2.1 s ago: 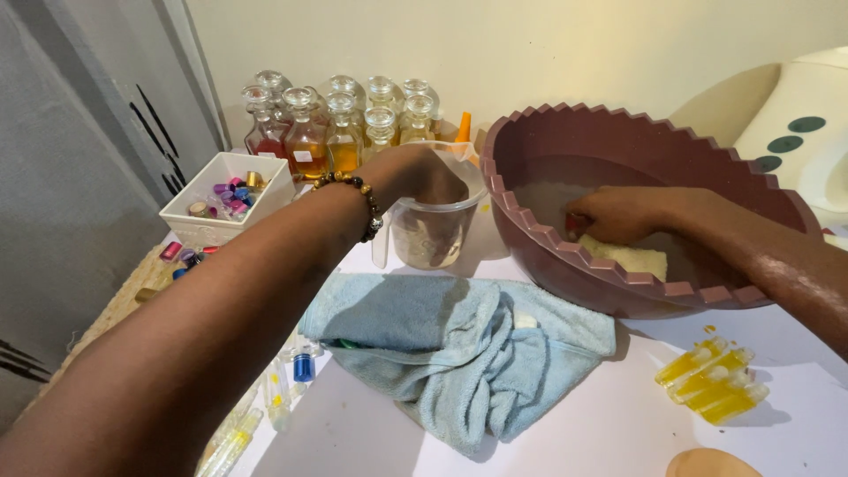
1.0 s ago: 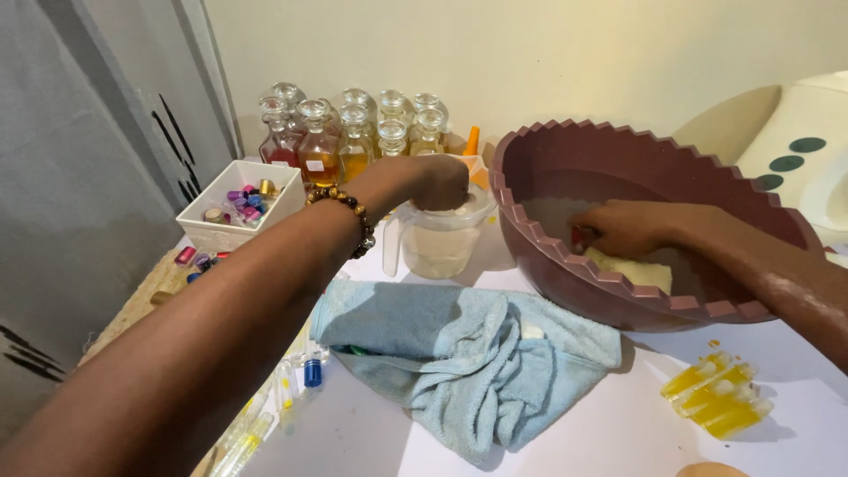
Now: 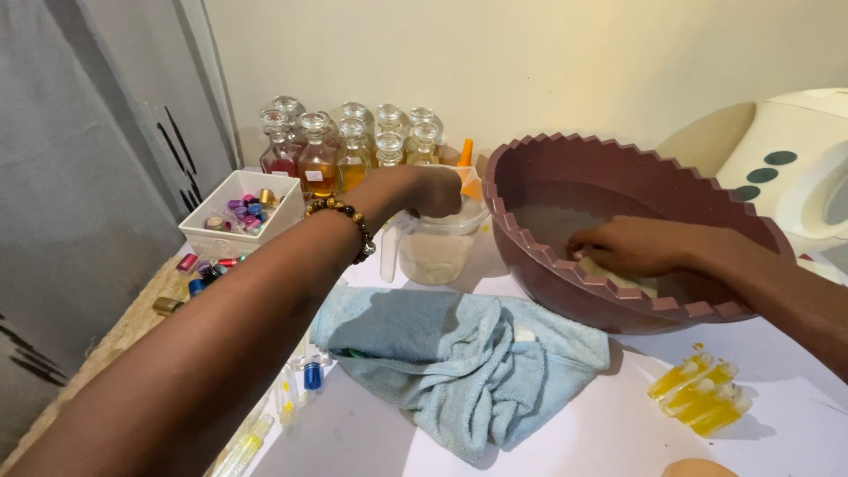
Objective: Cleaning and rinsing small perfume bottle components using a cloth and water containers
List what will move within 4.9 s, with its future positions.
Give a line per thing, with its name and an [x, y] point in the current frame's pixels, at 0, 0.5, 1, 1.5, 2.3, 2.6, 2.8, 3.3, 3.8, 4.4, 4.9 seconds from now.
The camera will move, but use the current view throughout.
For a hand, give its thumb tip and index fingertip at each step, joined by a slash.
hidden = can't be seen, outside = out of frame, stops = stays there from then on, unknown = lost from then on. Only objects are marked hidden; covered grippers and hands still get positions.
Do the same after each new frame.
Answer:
left hand: [458, 207]/[437, 215] [448, 200]/[459, 215] [439, 207]/[460, 215] [452, 206]/[457, 218] [453, 214]/[440, 217] [456, 211]/[440, 219] [466, 212]/[440, 213] [437, 179]/[454, 203] [425, 181]/[446, 199] [431, 212]/[425, 221] [464, 213]/[439, 219]
right hand: [585, 254]/[574, 260] [586, 260]/[578, 267] [584, 261]/[589, 271] [584, 262]/[584, 269] [584, 261]/[592, 272] [584, 261]/[590, 271] [586, 262]/[589, 271] [587, 261]/[585, 273] [587, 262]/[592, 274] [575, 261]/[574, 270] [604, 275]/[568, 263]

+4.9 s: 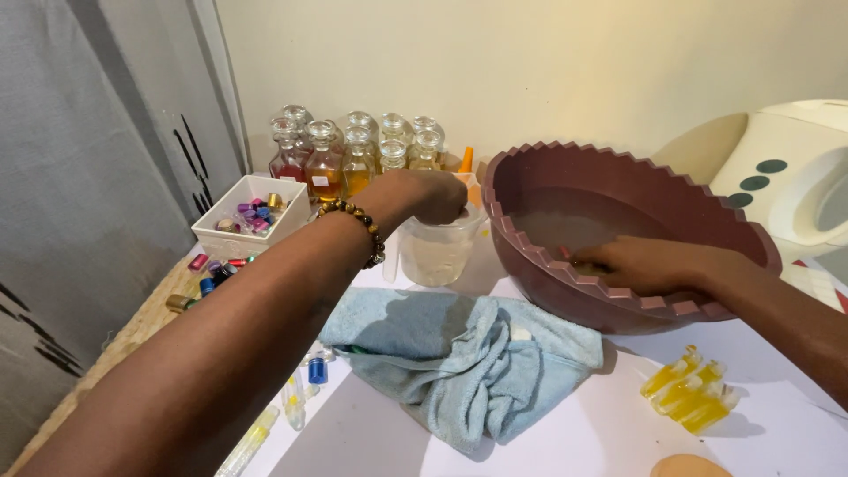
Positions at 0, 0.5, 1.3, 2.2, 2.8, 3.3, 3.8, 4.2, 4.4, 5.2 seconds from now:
small clear glass vial: hidden hidden [445, 216] [565, 221] hidden hidden hidden [233, 390] stops
left hand: [465, 216]/[440, 221] [444, 207]/[437, 219] [448, 203]/[441, 188] [567, 160]/[584, 158] [486, 142]/[506, 143] [433, 164]/[417, 159] [262, 279]/[232, 300] [194, 397]/[205, 389] [205, 331]/[172, 367] [270, 443]/[219, 440]
right hand: [599, 275]/[564, 265] [601, 275]/[565, 267] [598, 275]/[567, 269] [618, 284]/[573, 268] [605, 278]/[576, 273] [602, 274]/[572, 277] [609, 276]/[567, 267] [604, 279]/[570, 272] stops

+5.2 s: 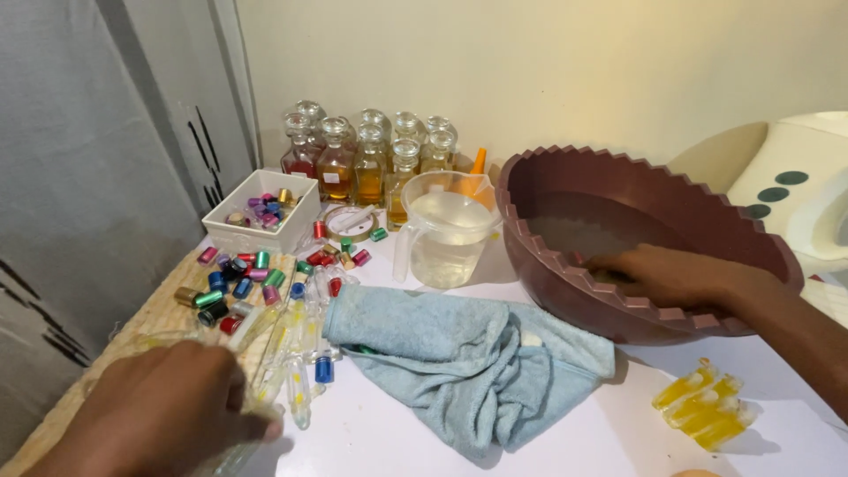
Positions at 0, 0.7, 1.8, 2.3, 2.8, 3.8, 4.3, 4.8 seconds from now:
glass roller vial with yellow residue: [254, 435] [318, 410] [444, 300] [465, 297] [470, 297] [472, 308] [473, 297] [457, 306]
left hand: [276, 433]/[224, 429] [306, 435]/[264, 442] [439, 317]/[438, 327] [469, 309]/[450, 314] [471, 315]/[458, 308] [484, 318]/[459, 324] [474, 317]/[454, 315] [466, 305]/[460, 324]
right hand: [614, 281]/[571, 268] [598, 228]/[605, 227] [447, 284]/[477, 324] [473, 275]/[484, 313] [476, 261]/[481, 315] [477, 280]/[502, 313] [490, 253]/[495, 314] [469, 279]/[484, 320]

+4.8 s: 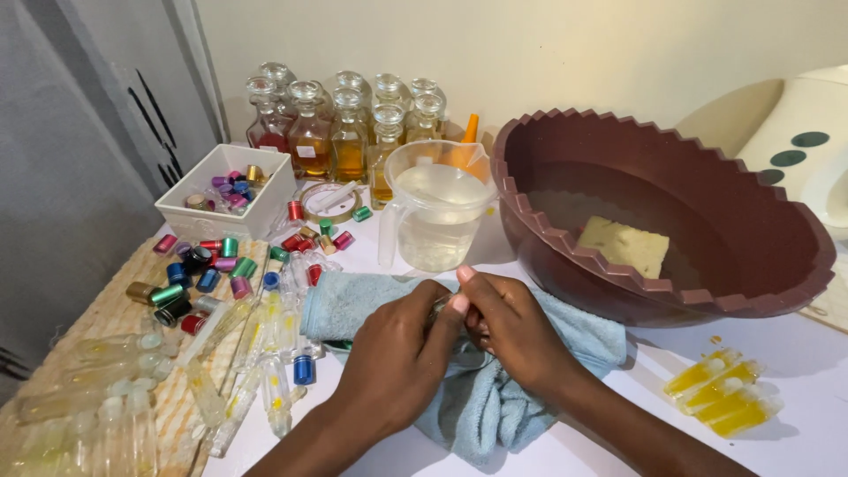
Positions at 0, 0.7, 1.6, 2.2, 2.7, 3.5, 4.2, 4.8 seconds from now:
glass roller vial with yellow residue: [448, 305] [432, 300] [443, 308] hidden hidden [446, 323] hidden hidden
left hand: [459, 302]/[452, 321] [430, 300]/[418, 337] [441, 306]/[418, 357] [446, 308]/[450, 356] [450, 320]/[432, 363] [451, 333]/[420, 347] [462, 333]/[428, 345] [465, 330]/[430, 342]
right hand: [461, 269]/[479, 316] [467, 272]/[449, 321] [451, 296]/[477, 346] [450, 292]/[453, 345] [449, 293]/[470, 348] [453, 319]/[459, 356] [459, 314]/[473, 349] [458, 314]/[474, 349]

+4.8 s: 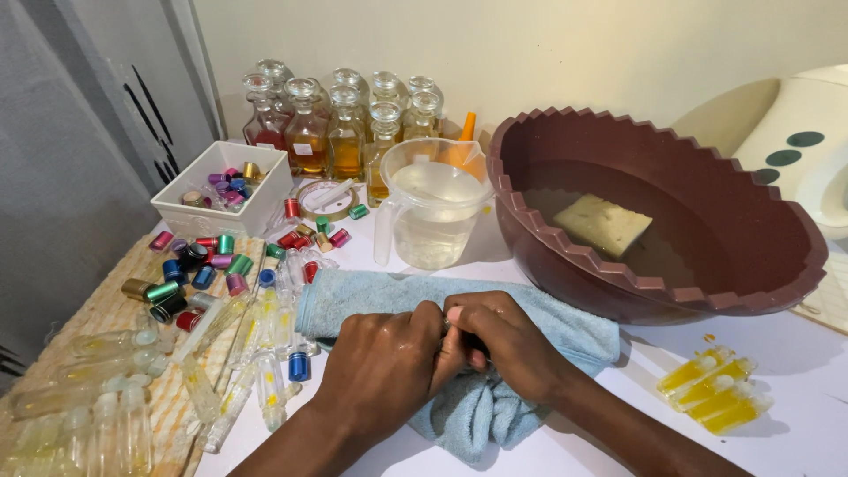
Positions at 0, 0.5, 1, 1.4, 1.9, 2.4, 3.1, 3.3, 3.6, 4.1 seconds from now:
glass roller vial with yellow residue: hidden [449, 305] [429, 296] hidden hidden hidden [439, 307] [421, 299] [360, 304] [305, 364]
left hand: [461, 327]/[426, 339] [449, 314]/[431, 333] [422, 298]/[426, 330] [425, 298]/[405, 341] [442, 315]/[422, 341] [448, 326]/[434, 333] [443, 321]/[425, 328] [430, 302]/[414, 314] [407, 318]/[406, 310] [317, 394]/[321, 368]
right hand: [453, 312]/[469, 347] [462, 290]/[472, 332] [467, 289]/[452, 322] [464, 289]/[449, 323] [451, 290]/[456, 341] [437, 303]/[458, 348] [458, 289]/[452, 321] [455, 289]/[446, 317] [452, 291]/[436, 317] [444, 293]/[428, 318]

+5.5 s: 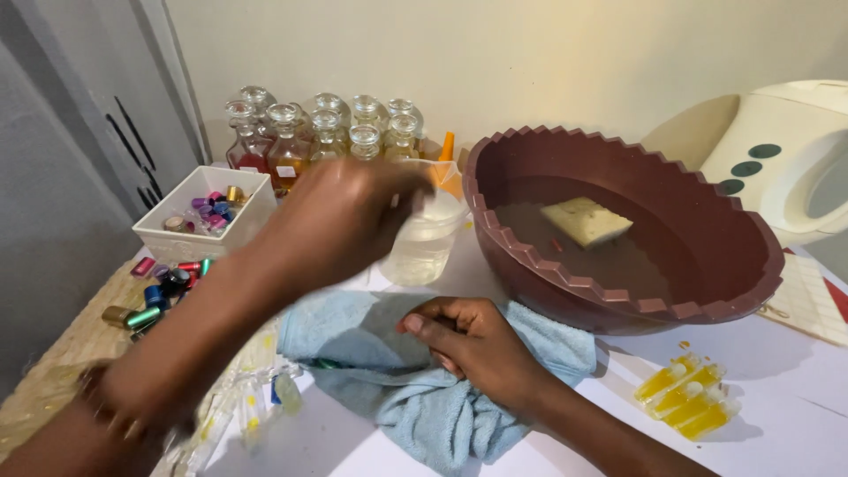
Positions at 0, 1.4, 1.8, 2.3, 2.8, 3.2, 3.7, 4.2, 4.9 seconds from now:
left hand: [404, 198]/[429, 204] [437, 213]/[415, 216] [426, 199]/[417, 201] [419, 198]/[440, 209] [433, 201]/[423, 211] [446, 214]/[422, 214] [424, 203]/[433, 218] [434, 211]/[421, 220] [450, 206]/[429, 215]
right hand: [409, 320]/[397, 336] [396, 348]/[402, 365] stops

